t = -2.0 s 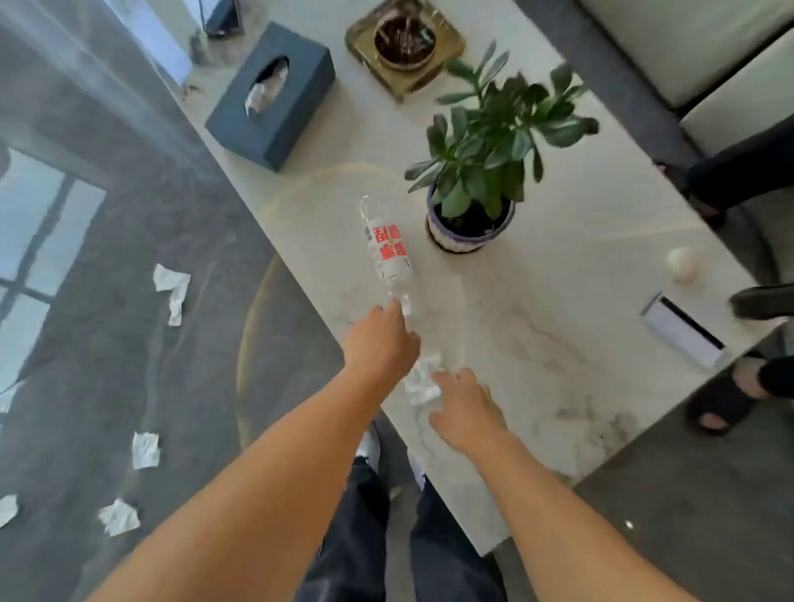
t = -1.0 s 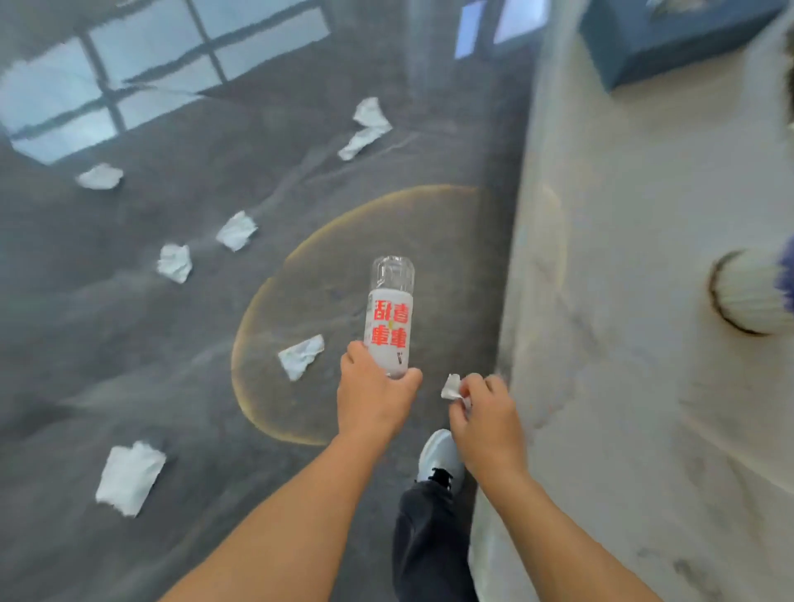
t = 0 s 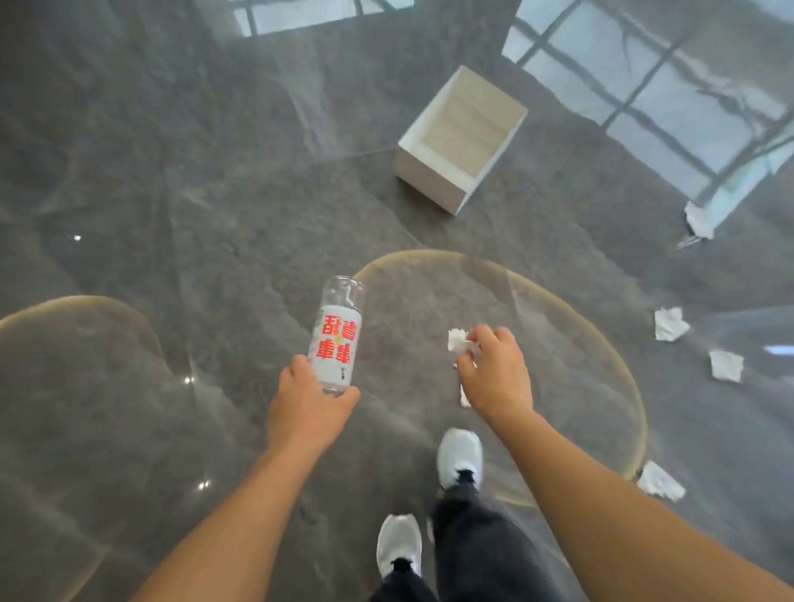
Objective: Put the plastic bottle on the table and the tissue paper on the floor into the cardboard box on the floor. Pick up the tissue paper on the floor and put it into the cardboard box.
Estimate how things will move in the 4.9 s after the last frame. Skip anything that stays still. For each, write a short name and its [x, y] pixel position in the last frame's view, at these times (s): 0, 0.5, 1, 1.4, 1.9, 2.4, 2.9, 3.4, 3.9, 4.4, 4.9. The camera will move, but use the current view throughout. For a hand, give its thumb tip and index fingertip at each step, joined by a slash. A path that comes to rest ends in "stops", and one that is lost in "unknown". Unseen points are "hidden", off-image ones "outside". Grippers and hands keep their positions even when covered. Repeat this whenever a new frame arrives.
clear plastic bottle with red and white label: [335, 336] [455, 136] [442, 140] stops
small crumpled white tissue: [460, 340] [484, 171] [479, 149] [479, 149] hidden hidden hidden hidden hidden hidden hidden
large white tissue: [465, 395] [465, 395] [465, 395] [465, 395] [465, 395] [465, 395] [496, 392] [537, 439] [493, 387] [468, 255] [449, 55]
white tissue sheet: hidden hidden hidden hidden hidden hidden hidden [543, 402] [525, 414] [502, 310] [474, 95]
left hand: [352, 388]/[312, 368] [460, 139]/[435, 127] [445, 132]/[430, 122] [438, 144]/[430, 142] [494, 294]/[489, 285] [508, 405]/[512, 377] [497, 398]/[496, 398] [534, 427]/[540, 424] [479, 380]/[482, 376] [454, 250]/[450, 251] [433, 59]/[431, 62]
right hand: [469, 351]/[470, 348] [493, 150]/[494, 153] [476, 154]/[485, 152] [482, 171]/[487, 177] [560, 353]/[563, 355] [577, 450]/[577, 446] [553, 439]/[550, 435] [556, 414]/[553, 412] [516, 416]/[523, 397] [520, 300]/[514, 295] [497, 74]/[492, 63]

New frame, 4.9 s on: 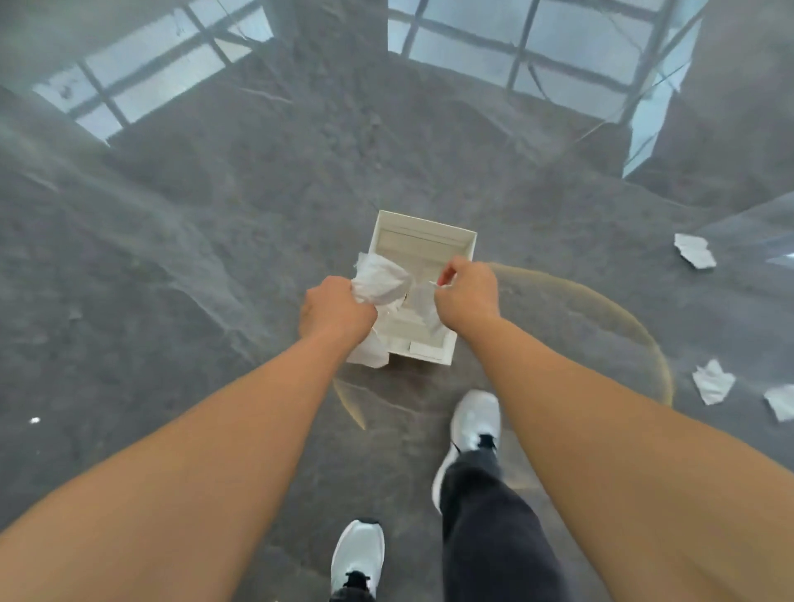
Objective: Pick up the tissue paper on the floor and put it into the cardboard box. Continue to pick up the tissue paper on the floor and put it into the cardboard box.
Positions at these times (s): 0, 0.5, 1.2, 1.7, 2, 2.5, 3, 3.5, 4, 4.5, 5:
large white tissue: [377, 283] [411, 312] stops
white tissue sheet: [426, 304] [442, 307] [445, 309] stops
crumpled white tissue: [713, 381] [713, 381] [713, 381] [713, 381] [713, 381] [713, 381] [717, 393] outside [706, 404] [407, 282] hidden
squarish crumpled white tissue: [782, 402] [782, 402] [782, 402] [782, 402] [782, 402] [782, 402] [763, 390] [775, 409] outside [452, 291] hidden
left hand: [362, 310]/[358, 307] [395, 274]/[378, 271] [534, 320]/[525, 318] [793, 496]/[787, 494] outside outside [710, 387]/[715, 382] [792, 384]/[787, 375] [714, 406]/[693, 394] [405, 292]/[401, 285] [423, 303]/[424, 293]
right hand: [449, 292]/[438, 285] [459, 294]/[446, 281] [623, 347]/[599, 336] outside outside outside [773, 406]/[767, 399] outside outside [463, 287]/[454, 283] [505, 320]/[500, 312]

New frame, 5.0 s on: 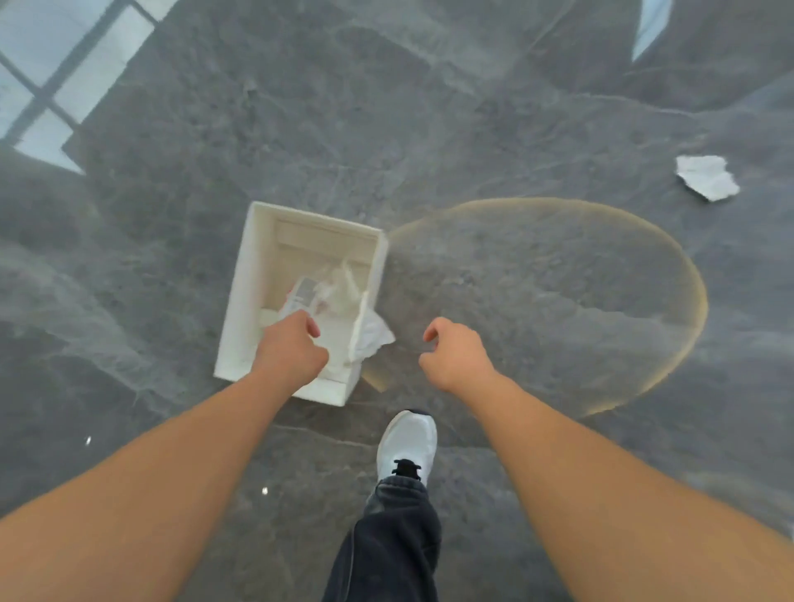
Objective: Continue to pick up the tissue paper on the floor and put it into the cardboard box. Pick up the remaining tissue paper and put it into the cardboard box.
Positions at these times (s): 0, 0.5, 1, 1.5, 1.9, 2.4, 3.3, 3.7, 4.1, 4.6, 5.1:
flat crumpled white tissue: [707, 176] [707, 176] [707, 176] [707, 176] [707, 176] [707, 176] outside outside outside outside [519, 374]
long twisted white tissue: outside outside outside outside outside outside outside outside outside outside [546, 279]
left hand: [317, 352]/[317, 337] [756, 477]/[761, 469] outside outside [770, 423]/[765, 417] [730, 191]/[739, 153] outside outside outside outside [483, 401]/[494, 389]
right hand: [430, 355]/[427, 339] outside outside outside outside outside outside outside outside outside [607, 314]/[585, 308]

